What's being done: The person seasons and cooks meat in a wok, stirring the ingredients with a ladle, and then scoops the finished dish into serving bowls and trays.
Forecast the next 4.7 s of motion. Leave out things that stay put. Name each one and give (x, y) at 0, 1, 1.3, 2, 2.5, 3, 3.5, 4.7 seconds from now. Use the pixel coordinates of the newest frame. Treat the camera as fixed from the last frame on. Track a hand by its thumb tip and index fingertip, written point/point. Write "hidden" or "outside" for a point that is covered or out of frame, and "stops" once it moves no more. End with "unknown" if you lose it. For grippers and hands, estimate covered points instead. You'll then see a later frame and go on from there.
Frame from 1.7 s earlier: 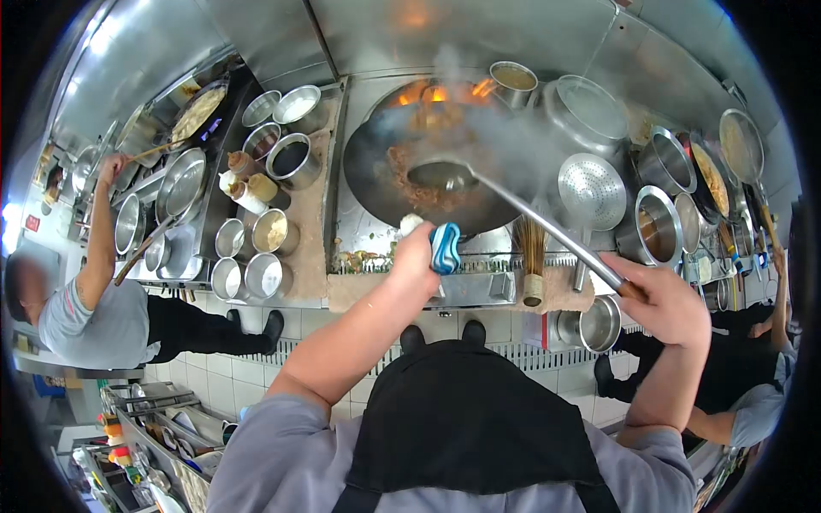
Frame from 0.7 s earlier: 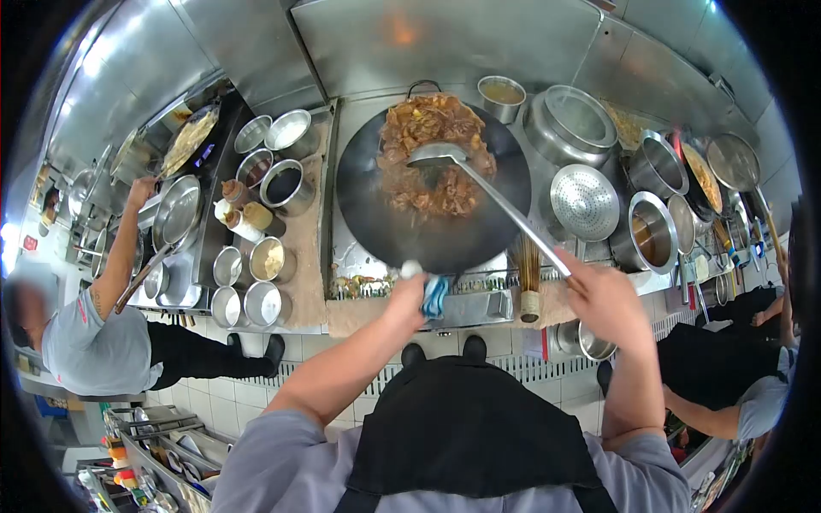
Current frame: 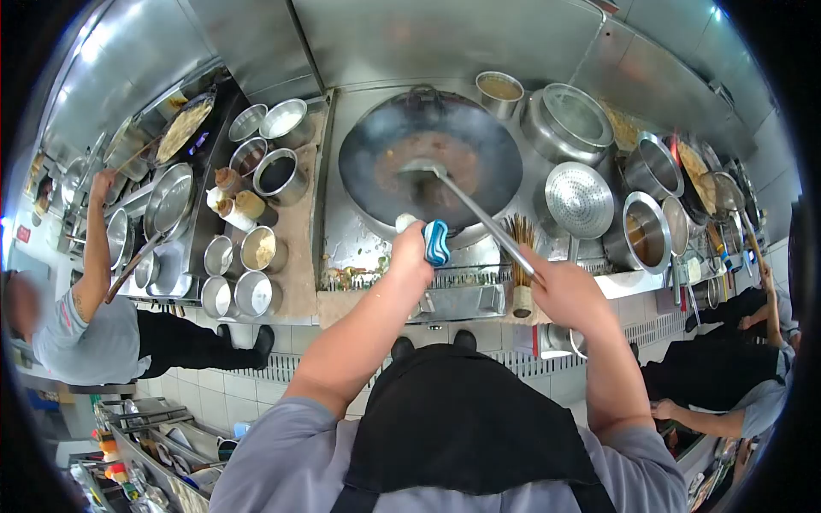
large black wok: (430, 159) (449, 155) (450, 150) (442, 147) (426, 143) (424, 144) (432, 163) (426, 178)
long steel ladle with wooden handle: (477, 212) (678, 276) (665, 273) (577, 162) (491, 206) (464, 187) (493, 204) (486, 200)
blue and white striped cloth: (435, 242) (425, 229) (420, 228) (430, 234) (429, 233) (438, 224) (436, 258) (431, 288)
left hand: (424, 224)/(432, 221) (419, 210)/(427, 210) (412, 206)/(420, 212) (414, 209)/(432, 222) (413, 214)/(425, 221) (432, 205)/(438, 207) (428, 240)/(434, 240) (424, 264)/(428, 262)
right hand: (541, 284)/(530, 246) (668, 320)/(668, 305) (663, 308)/(660, 302) (600, 223)/(590, 203) (546, 270)/(534, 252) (519, 277)/(516, 244) (553, 281)/(543, 246) (541, 281)/(535, 246)

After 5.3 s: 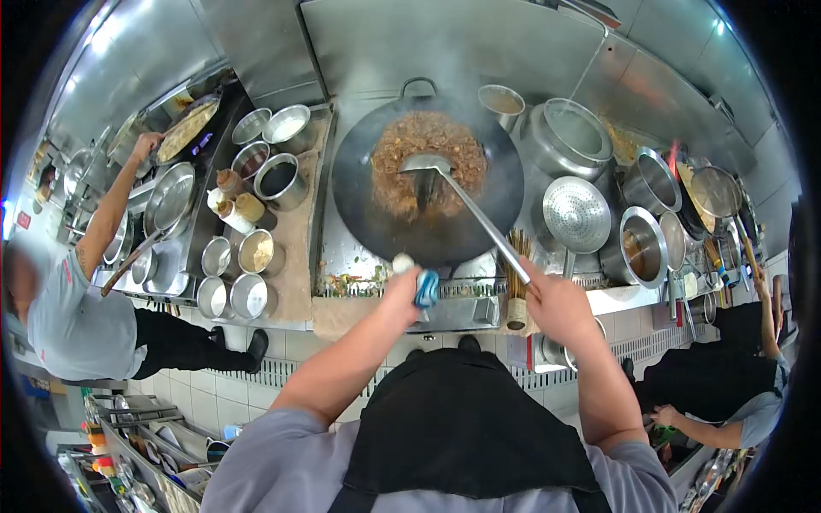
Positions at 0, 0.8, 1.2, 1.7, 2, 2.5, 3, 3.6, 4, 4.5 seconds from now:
large black wok: (427, 181) (428, 170) (425, 194) (424, 177) (442, 195) (430, 193) (438, 246) (367, 503) outside outside
long steel ladle with wooden handle: (478, 215) (525, 250) (493, 218) (531, 228) (483, 269) (479, 274) (532, 288) (436, 473) outside outside
blue and white striped cloth: (425, 287) (439, 252) (429, 307) (433, 291) (436, 302) (431, 302) (461, 343) (466, 498) outside outside
left hand: (418, 269)/(425, 268) (428, 231)/(436, 229) (421, 278)/(425, 277) (420, 267)/(417, 260) (429, 280)/(434, 280) (430, 278)/(432, 282) (444, 323)/(448, 322) (438, 505)/(439, 501) outside outside
right hand: (535, 297)/(527, 261) (598, 342)/(590, 303) (545, 311)/(545, 276) (543, 302)/(541, 288) (522, 316)/(502, 305) (527, 334)/(504, 330) (584, 310)/(566, 307) (507, 427)/(489, 442) outside outside

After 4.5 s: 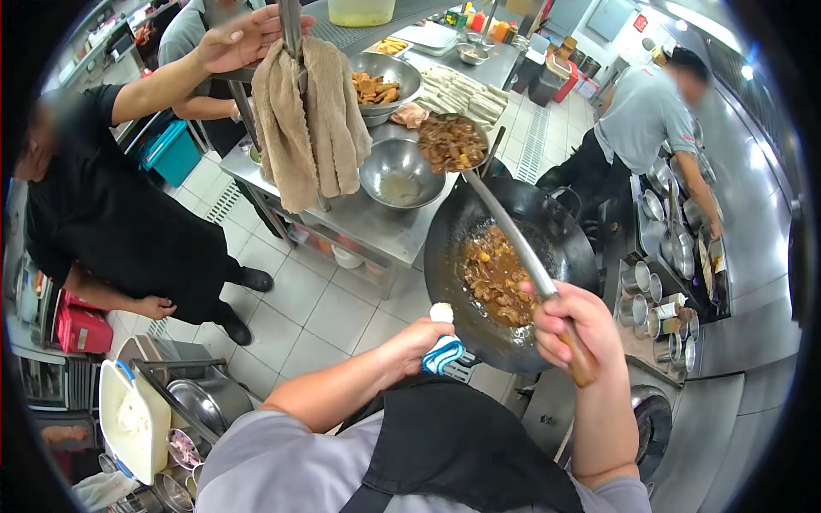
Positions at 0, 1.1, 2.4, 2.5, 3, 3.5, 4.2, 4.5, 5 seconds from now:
large black wok: (511, 274) (516, 261) (532, 270) (529, 269) (513, 255) (508, 266) (513, 274) (513, 274) (512, 264)
long steel ladle with wooden handle: (511, 231) (496, 217) (543, 329) (541, 327) (555, 289) (540, 231) (465, 216) (479, 211) (579, 282)
blue and white striped cloth: (443, 354) (455, 333) (487, 333) (481, 334) (454, 331) (443, 336) (446, 343) (447, 343) (450, 332)
left hand: (456, 330)/(458, 333) (468, 307)/(471, 311) (496, 313)/(497, 314) (490, 311)/(491, 314) (465, 308)/(467, 312) (455, 316)/(456, 320) (462, 319)/(466, 323) (462, 315)/(466, 320) (464, 313)/(466, 314)
right hand: (554, 305)/(528, 288) (520, 294)/(506, 268) (561, 388)/(546, 373) (564, 384)/(549, 369) (591, 357)/(569, 334) (592, 308)/(562, 283) (486, 289)/(490, 254) (498, 280)/(490, 253) (581, 356)/(582, 325)

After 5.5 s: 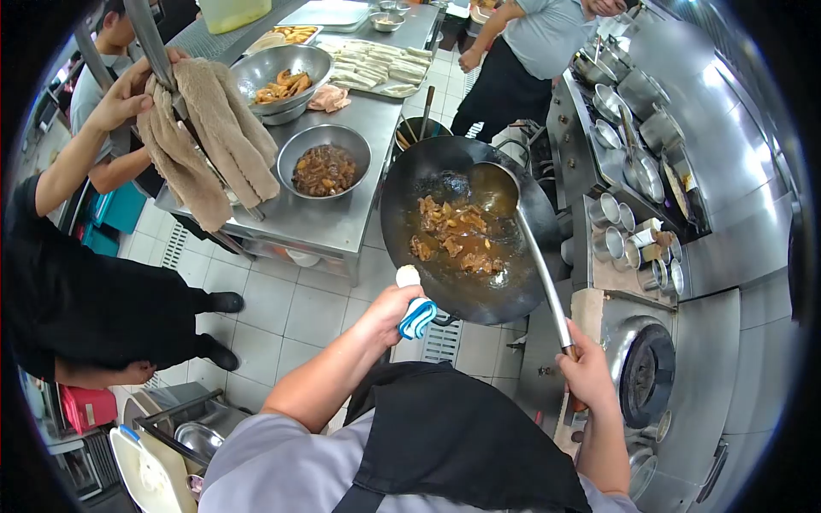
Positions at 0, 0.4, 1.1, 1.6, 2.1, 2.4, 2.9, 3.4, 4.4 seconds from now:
large black wok: (471, 230) (487, 239) (596, 336) (634, 365) (632, 382) stops
long steel ladle with wooden handle: (541, 269) (572, 288) (607, 407) (632, 392) stops
blue and white striped cloth: (416, 317) (429, 324) (567, 352) (627, 359) hidden hidden hidden (517, 429) (572, 332)
handful of chopped pale green vegetable: hidden hidden hidden hidden hidden hidden (213, 503) outside (678, 395)
left hand: (424, 294)/(428, 298) (439, 300)/(441, 304) (582, 342)/(580, 348) (635, 359)/(634, 363) (639, 427)/(623, 430) (564, 496)/(550, 489) outside/(478, 505) (527, 452)/(517, 437) (589, 343)/(581, 345)
right hand: (561, 359)/(563, 322) (582, 375)/(590, 341) (613, 454)/(613, 441) (627, 428)/(625, 428) outside outside (224, 501)/(219, 507) (215, 508)/(215, 509) (655, 394)/(656, 394)

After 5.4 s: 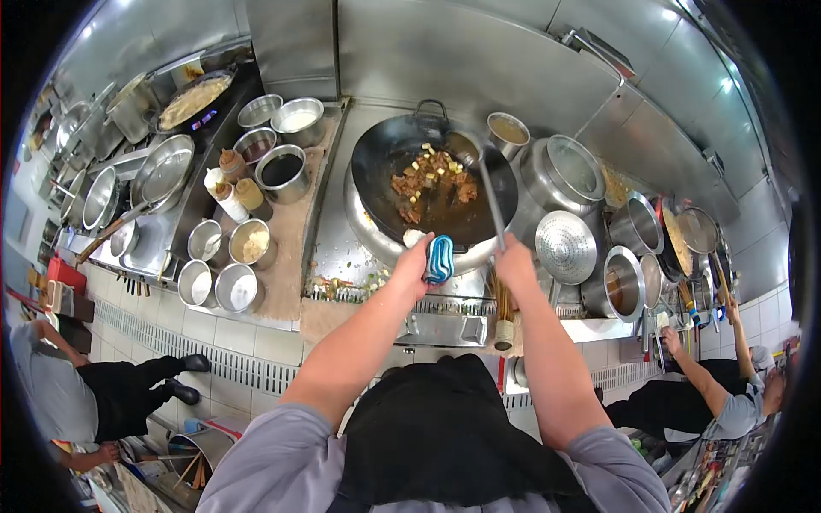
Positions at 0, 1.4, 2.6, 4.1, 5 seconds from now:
large black wok: (434, 181) (433, 181) (433, 180) (306, 479) outside
long steel ladle with wooden handle: (491, 201) (484, 229) (474, 222) outside outside
blue and white striped cloth: (439, 258) (439, 263) (450, 251) outside outside
left hand: (431, 234)/(440, 245) (432, 237)/(444, 250) (442, 233)/(450, 234) outside outside
right hand: (498, 249)/(504, 233) (511, 272)/(510, 254) (515, 280)/(513, 261) outside outside

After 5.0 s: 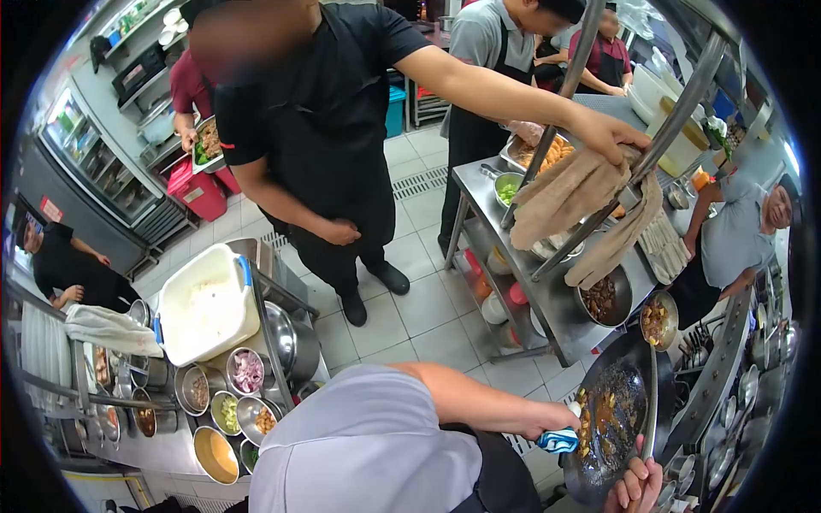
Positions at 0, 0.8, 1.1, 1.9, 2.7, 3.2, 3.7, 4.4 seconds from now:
large black wok: (618, 421) (632, 423) (639, 412) (624, 478) (629, 506) outside outside outside
long steel ladle with wooden handle: (653, 398) (671, 406) (665, 442) outside outside outside outside hidden
blue and white striped cloth: (558, 440) (564, 444) (573, 433) (563, 509) outside outside outside outside
left hand: (579, 432)/(581, 435) (584, 437)/(587, 442) (591, 426)/(590, 430) (579, 500)/(581, 500) outside outside outside outside
right hand: (653, 458)/(635, 436) (666, 459)/(661, 434) (652, 495)/(649, 470) outside outside outside outside unknown

